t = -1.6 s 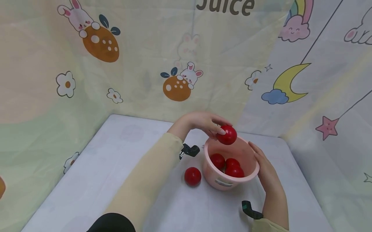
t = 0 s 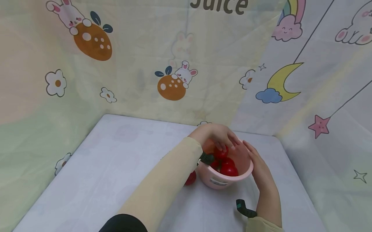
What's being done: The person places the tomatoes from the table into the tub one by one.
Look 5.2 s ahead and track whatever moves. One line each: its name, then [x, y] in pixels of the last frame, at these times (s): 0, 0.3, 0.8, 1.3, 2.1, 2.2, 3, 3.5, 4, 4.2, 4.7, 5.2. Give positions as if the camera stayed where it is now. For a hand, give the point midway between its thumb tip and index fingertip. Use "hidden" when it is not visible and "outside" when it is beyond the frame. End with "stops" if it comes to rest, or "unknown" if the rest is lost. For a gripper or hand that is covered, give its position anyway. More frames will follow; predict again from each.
red tomato: [189, 178] [189, 178] [189, 178] [189, 178] [189, 178] [189, 178] [186, 175] [186, 176] [186, 175] [184, 167] [188, 138] [215, 136]
left hand: [239, 149] [240, 147] [236, 129] [193, 130] [183, 170] [184, 171] [189, 173] [189, 174] [188, 173] [186, 165] [191, 136] [219, 135]

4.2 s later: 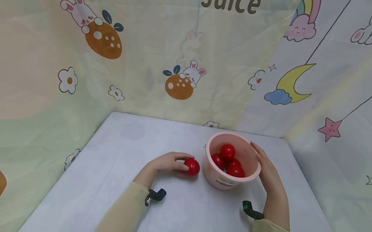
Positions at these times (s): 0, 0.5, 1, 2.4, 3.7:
red tomato: [191, 167] [197, 137] [224, 136] [225, 159] [229, 153]
left hand: [193, 165] [199, 135] [227, 135] [231, 160] [233, 152]

